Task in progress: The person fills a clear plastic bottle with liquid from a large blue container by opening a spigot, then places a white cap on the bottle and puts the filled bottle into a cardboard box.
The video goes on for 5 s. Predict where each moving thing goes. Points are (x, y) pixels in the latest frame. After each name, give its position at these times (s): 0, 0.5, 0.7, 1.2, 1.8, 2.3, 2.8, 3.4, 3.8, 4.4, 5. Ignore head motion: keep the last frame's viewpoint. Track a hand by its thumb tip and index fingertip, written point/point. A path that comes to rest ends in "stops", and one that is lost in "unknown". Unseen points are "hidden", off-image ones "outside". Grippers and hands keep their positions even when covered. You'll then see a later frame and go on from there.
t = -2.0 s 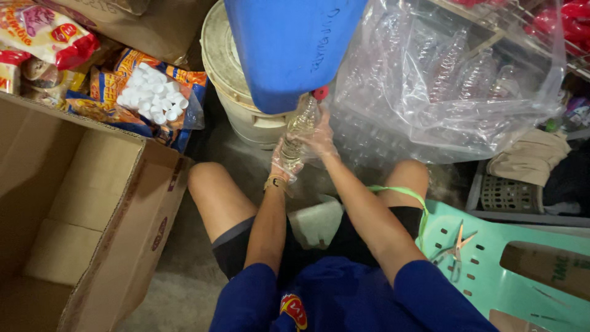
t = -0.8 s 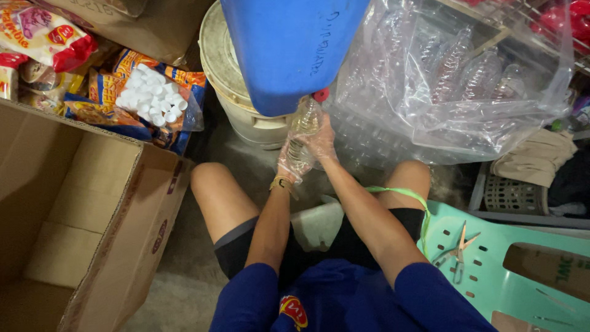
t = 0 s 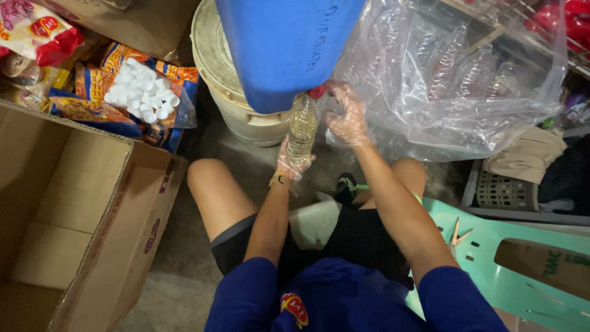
right hand: (328, 111)/(324, 81) (318, 96)/(317, 82) (324, 86)/(321, 77) (313, 98)/(317, 86) stops

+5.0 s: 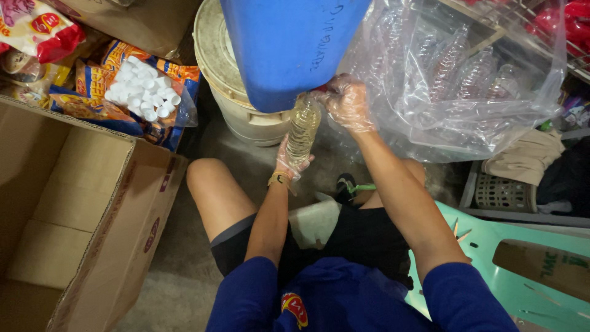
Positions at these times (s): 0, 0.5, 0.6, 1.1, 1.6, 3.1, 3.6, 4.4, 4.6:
clear plastic bottle: (303, 129) (303, 129) (304, 129) (302, 129) (301, 129) (299, 130) (299, 132) (333, 140) (374, 137)
left hand: (286, 134)/(305, 137) (286, 134)/(306, 136) (287, 134)/(306, 136) (287, 134)/(303, 135) (285, 133)/(304, 135) (282, 135)/(298, 133) (283, 135)/(300, 133) (308, 145)/(329, 147) (348, 160)/(353, 144)
right hand: (314, 95)/(323, 87) (320, 89)/(326, 89) (327, 79)/(330, 90) (312, 90)/(324, 92) (314, 108)/(335, 100) (289, 136)/(307, 111) (289, 138)/(306, 113) (318, 148)/(347, 123) (357, 148)/(397, 117)

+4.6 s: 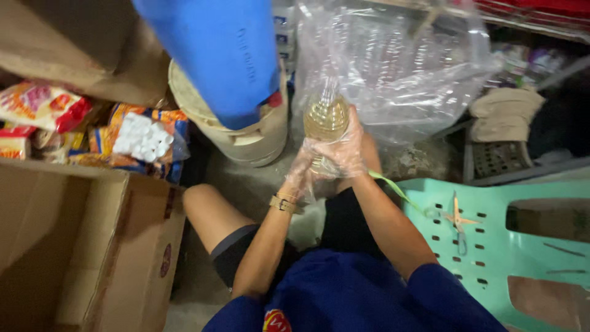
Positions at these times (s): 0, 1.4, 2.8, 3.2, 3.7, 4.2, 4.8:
clear plastic bottle: (326, 129) (249, 19) (287, 63) (276, 79) (288, 122) (285, 125) (283, 129)
round dark blue lid: hidden outside outside outside (155, 105) (180, 90) (176, 87)
left hand: (312, 155)/(320, 143) (305, 117)/(249, 75) outside outside (187, 118)/(133, 100) (211, 112)/(165, 88) (301, 189)/(270, 144)
right hand: (306, 140)/(333, 106) (228, 82)/outside (276, 112)/(278, 29) (268, 123)/(270, 45) (280, 158)/(275, 100) (278, 161)/(274, 107) (278, 164)/(277, 100)

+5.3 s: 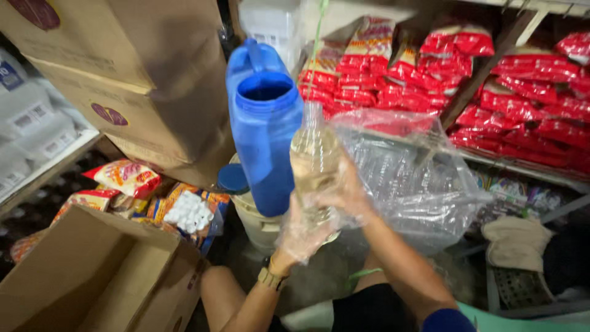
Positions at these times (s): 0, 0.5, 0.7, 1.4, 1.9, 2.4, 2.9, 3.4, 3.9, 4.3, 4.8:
clear plastic bottle: (316, 171) (351, 118) (351, 116) (353, 111) (324, 99) (292, 185) (288, 179) (232, 230) (240, 246) stops
left hand: (337, 221)/(318, 191) (393, 150)/(380, 132) (397, 145)/(383, 127) (399, 136)/(390, 122) (358, 147)/(331, 114) (315, 227)/(289, 184) (309, 232)/(285, 192) (251, 257)/(229, 226) (248, 281)/(231, 243) (216, 232)/(213, 233) (208, 217)/(207, 212)
right hand: (311, 200)/(327, 132) (346, 129)/(335, 73) (345, 130)/(335, 65) (348, 123)/(331, 79) (320, 113)/(314, 49) (287, 216)/(300, 152) (277, 216)/(297, 152) (222, 262)/(235, 204) (226, 272)/(242, 223) (232, 271)/(247, 227) (231, 268)/(246, 223)

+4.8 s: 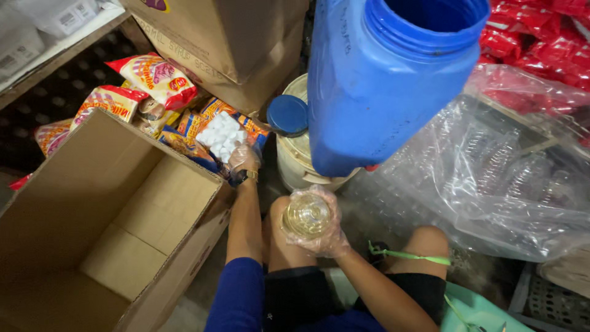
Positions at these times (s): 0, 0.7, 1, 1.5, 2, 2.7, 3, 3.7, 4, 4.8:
clear plastic bottle: (307, 216) (303, 215) (294, 217) (288, 219) (284, 226) (284, 218) (283, 215) (282, 217) (283, 217) (287, 225)
white bottle cap: hidden hidden (262, 170) (293, 229) (287, 245) (281, 213) (286, 228) (280, 219) (280, 216) (280, 211)
left hand: (249, 147)/(247, 141) (257, 152)/(258, 146) (260, 174)/(263, 164) (293, 239)/(286, 219) (281, 257)/(295, 229) (294, 224)/(274, 205) (282, 246)/(280, 204) (294, 234)/(280, 219) (291, 234)/(289, 219) (295, 208)/(272, 206)
right hand: (287, 239)/(314, 191) (283, 240)/(309, 189) (277, 241)/(301, 190) (266, 244)/(288, 192) (264, 253)/(285, 197) (266, 242)/(288, 186) (265, 241)/(287, 188) (263, 244)/(286, 190) (262, 242)/(283, 190) (267, 253)/(295, 191)

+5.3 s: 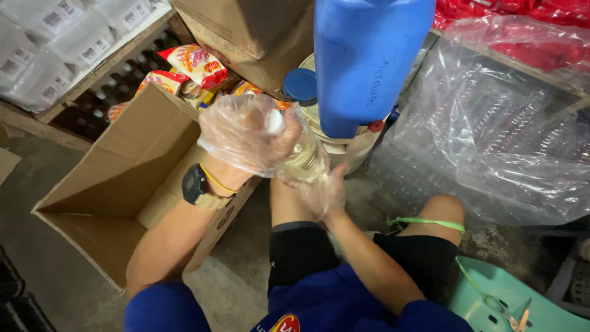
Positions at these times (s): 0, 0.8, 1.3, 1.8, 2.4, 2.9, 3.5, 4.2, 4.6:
clear plastic bottle: (300, 155) (327, 144) (337, 151) (343, 144) (343, 154) (340, 155) (292, 172) (180, 131) (183, 128)
white bottle cap: (274, 121) hidden hidden hidden hidden hidden (272, 144) (156, 108) (170, 108)
left hand: (296, 109)/(267, 118) (287, 96)/(274, 118) (294, 123)/(289, 126) (297, 106)/(297, 99) (310, 125)/(301, 133) (317, 126)/(296, 139) (296, 143)/(272, 139) (166, 101)/(153, 110) (175, 107)/(165, 112)
right hand: (294, 171)/(307, 145) (378, 164)/(379, 142) (381, 157)/(395, 142) (374, 170)/(395, 148) (398, 155)/(393, 145) (391, 159)/(372, 152) (320, 171)/(298, 166) (334, 159)/(322, 154) (326, 150)/(316, 146)

